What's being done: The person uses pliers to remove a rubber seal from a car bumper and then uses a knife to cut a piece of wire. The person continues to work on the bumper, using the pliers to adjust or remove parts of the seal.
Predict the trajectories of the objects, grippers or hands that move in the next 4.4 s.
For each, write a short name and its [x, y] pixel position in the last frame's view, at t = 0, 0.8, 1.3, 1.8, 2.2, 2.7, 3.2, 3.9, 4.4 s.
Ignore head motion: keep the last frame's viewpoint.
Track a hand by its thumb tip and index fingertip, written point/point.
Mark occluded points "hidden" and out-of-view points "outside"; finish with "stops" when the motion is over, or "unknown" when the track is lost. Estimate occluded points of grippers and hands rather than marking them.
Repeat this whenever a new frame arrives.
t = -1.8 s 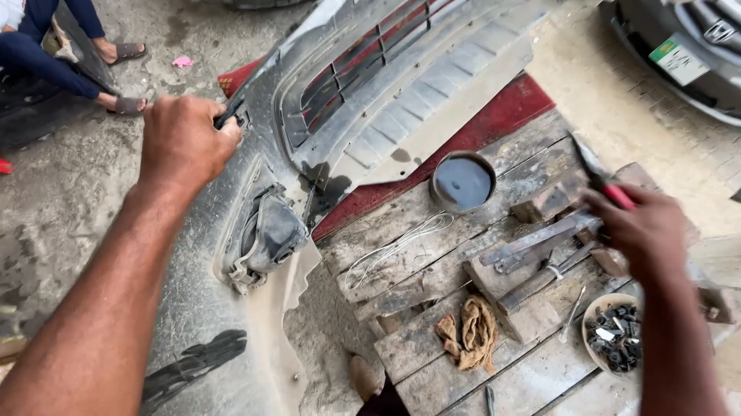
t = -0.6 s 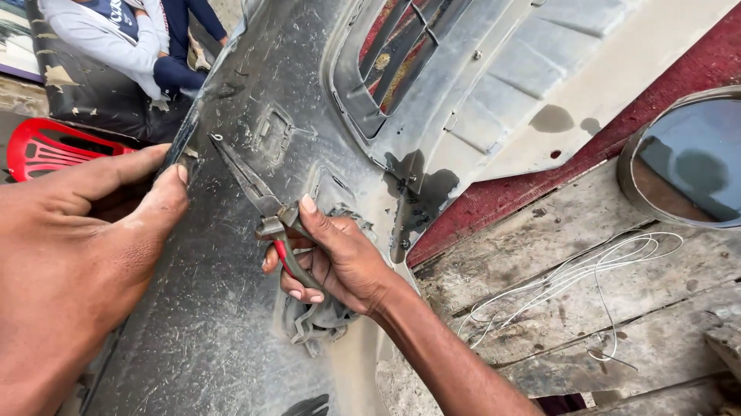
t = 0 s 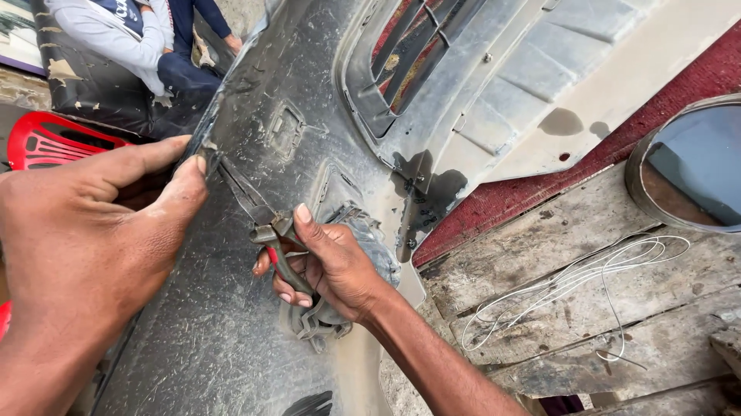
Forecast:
red-handled needle-nose pliers: [270, 230] [257, 235] [254, 239] [253, 237] [256, 240] [258, 239] [266, 240] [230, 250] [219, 255]
left hand: [198, 159]/[183, 129] [197, 161]/[188, 136] [195, 163]/[185, 135] [194, 164]/[185, 140] [196, 164]/[186, 137] [192, 165]/[188, 139] [195, 164]/[186, 139] stops
right hand: [297, 210]/[261, 270] [286, 225]/[244, 252] [285, 227]/[244, 259] [282, 231]/[237, 254] [283, 230]/[237, 252] [253, 267]/[239, 267] [263, 277]/[243, 261] [217, 286]/[202, 299] [204, 294]/[191, 308]

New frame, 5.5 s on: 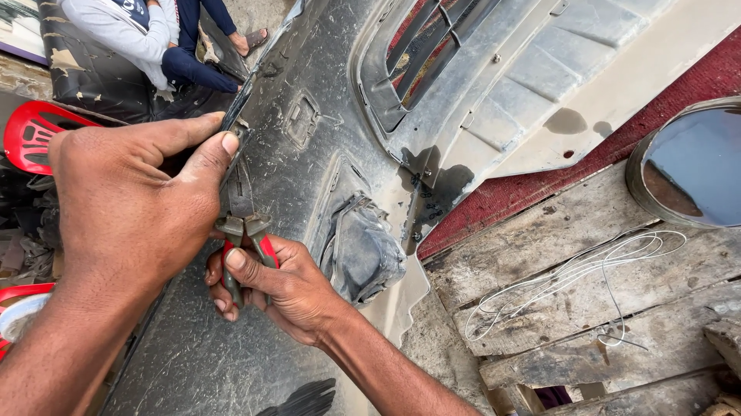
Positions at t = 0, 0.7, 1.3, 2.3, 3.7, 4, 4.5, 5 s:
red-handled needle-nose pliers: [243, 224] [245, 226] [244, 225] [234, 232] [370, 411] stops
left hand: [228, 136]/[221, 112] [227, 138]/[220, 112] [227, 136]/[223, 111] [234, 135]/[227, 111] [237, 126]/[229, 129] [242, 128]/[235, 132] [238, 131]/[227, 118] [234, 132]/[227, 113]
right hand: [228, 258]/[214, 279] [229, 259]/[212, 263] [229, 258]/[212, 260] [227, 259]/[213, 280] [580, 179]/[664, 177] [341, 128]/[351, 141] [165, 56]/[233, 96] [172, 25]/[226, 93]

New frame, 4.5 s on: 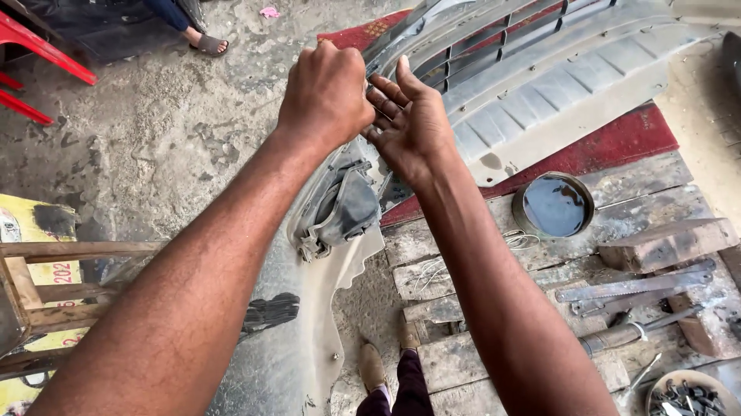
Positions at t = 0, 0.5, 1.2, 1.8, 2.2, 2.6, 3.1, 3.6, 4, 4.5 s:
right hand: [401, 57]/[366, 77] [408, 44]/[367, 74] [406, 35]/[355, 84] [411, 23]/[356, 86] [416, 31]/[373, 81] [412, 36]/[368, 81] [411, 40]/[375, 76] [403, 39]/[375, 75] [410, 39]/[358, 90] [408, 32]/[360, 87]

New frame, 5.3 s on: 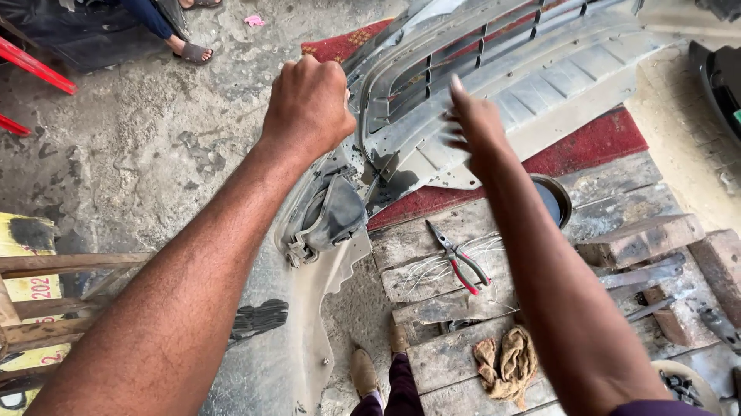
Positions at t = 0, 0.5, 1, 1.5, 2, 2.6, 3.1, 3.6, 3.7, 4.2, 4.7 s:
left hand: [319, 105]/[324, 106] [321, 104]/[327, 104] [335, 107]/[328, 95] [341, 100]/[330, 95] [335, 97]/[329, 97] [336, 91]/[330, 96] [335, 92]/[330, 99] [338, 95]/[331, 95] [339, 95]/[331, 95] [341, 99]/[331, 96] [335, 96]/[329, 97]
right hand: [452, 77]/[442, 107] [516, 213]/[513, 223] [378, 69]/[354, 86] [367, 61]/[349, 86] [375, 51]/[351, 80] [366, 47]/[339, 84] [373, 38]/[345, 89] [385, 47]/[349, 86] [373, 50]/[343, 87] [381, 58]/[349, 87] [380, 66]/[354, 86]

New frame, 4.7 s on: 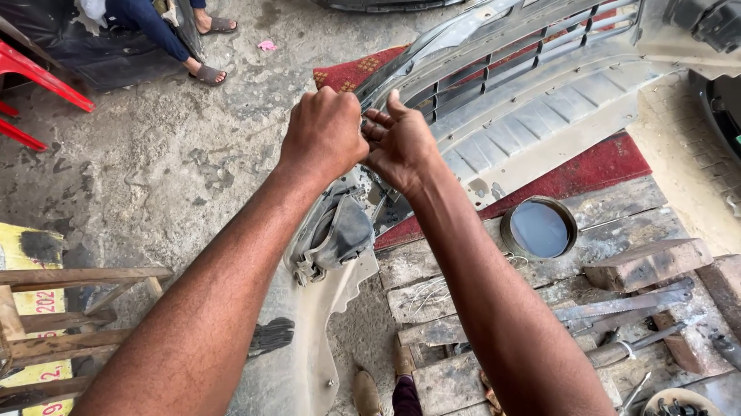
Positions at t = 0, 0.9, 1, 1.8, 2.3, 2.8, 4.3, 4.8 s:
red-handled needle-nose pliers: [458, 277] [458, 277] [458, 277] [458, 277] [465, 283] [494, 277] [584, 279] [593, 290]
coil of thin silver wire: [427, 297] [427, 297] [427, 297] [427, 297] [427, 297] [427, 297] [458, 332] [451, 329]
left hand: [352, 124]/[346, 124] [343, 131]/[340, 127] [342, 128]/[340, 125] [346, 130]/[344, 125] [357, 130]/[354, 120] [464, 161]/[483, 170] [506, 298]/[509, 297] [522, 300]/[521, 307]
right hand: [394, 95]/[368, 113] [397, 91]/[365, 105] [395, 93]/[370, 109] [410, 93]/[388, 116] [461, 290]/[478, 274] [490, 287]/[488, 290] [544, 283]/[551, 280] [551, 294]/[561, 288]

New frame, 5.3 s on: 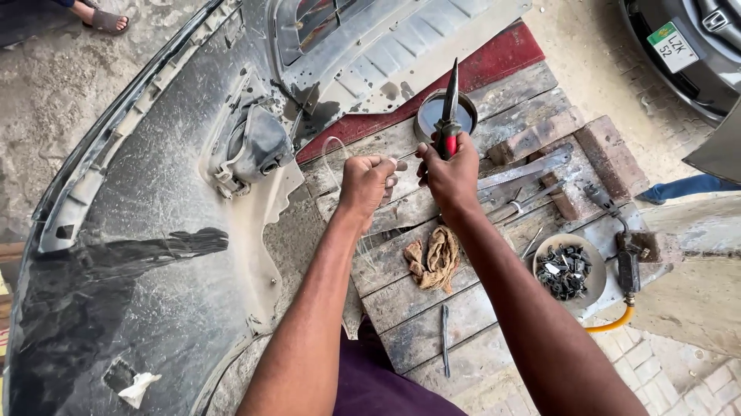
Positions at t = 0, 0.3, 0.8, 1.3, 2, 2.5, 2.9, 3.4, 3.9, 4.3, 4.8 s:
red-handled needle-nose pliers: [449, 125] [448, 139] [429, 181] [429, 182] [438, 163] [433, 165] [433, 165] [436, 164] stops
coil of thin silver wire: [353, 194] [348, 201] [347, 189] [363, 187] [363, 173] [363, 184] [364, 182] [357, 157] [357, 166] [374, 168] [376, 173]
left hand: [394, 163]/[404, 167] [400, 165]/[397, 169] [395, 148]/[399, 146] [404, 135]/[401, 141] [412, 128]/[414, 129] [409, 132]/[413, 134] [408, 134]/[408, 143] [411, 143]/[416, 138] [413, 148]/[420, 147] [428, 153]/[436, 152] [427, 154]/[438, 154]
right hand: [425, 143]/[437, 138] [424, 153]/[434, 155] [420, 196]/[420, 196] [440, 177]/[417, 201] [423, 179]/[444, 157] [411, 177]/[429, 163] [419, 176]/[423, 195] [424, 173]/[426, 187] [426, 181]/[433, 187] [431, 183]/[441, 159] [429, 187]/[429, 192]

